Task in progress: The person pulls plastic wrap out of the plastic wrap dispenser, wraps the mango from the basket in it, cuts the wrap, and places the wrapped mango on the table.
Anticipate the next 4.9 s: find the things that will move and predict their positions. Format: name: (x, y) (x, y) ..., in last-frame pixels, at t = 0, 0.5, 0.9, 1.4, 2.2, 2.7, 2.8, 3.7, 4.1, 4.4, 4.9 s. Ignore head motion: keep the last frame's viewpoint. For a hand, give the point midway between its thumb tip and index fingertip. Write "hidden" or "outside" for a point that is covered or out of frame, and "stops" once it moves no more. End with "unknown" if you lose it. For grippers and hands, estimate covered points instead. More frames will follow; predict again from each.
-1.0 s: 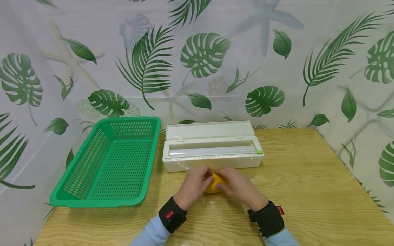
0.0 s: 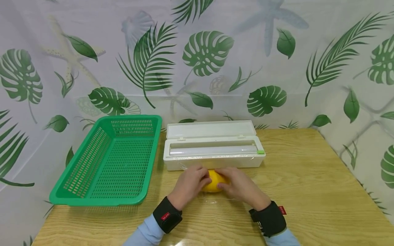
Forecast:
right hand: (220, 173) (221, 172) (221, 172) (221, 172) (221, 172) (228, 172) (237, 172) (250, 179) (253, 183) (256, 189) (259, 191)

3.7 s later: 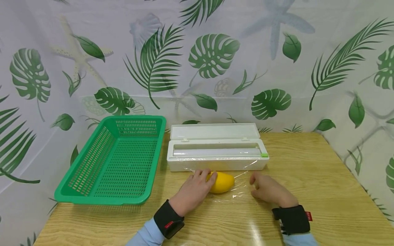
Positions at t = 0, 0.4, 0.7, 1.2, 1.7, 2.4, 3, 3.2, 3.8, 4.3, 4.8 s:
right hand: (253, 182) (256, 186) (259, 192) (262, 194) (262, 196) (249, 179) (234, 175) (231, 175) (227, 174) stops

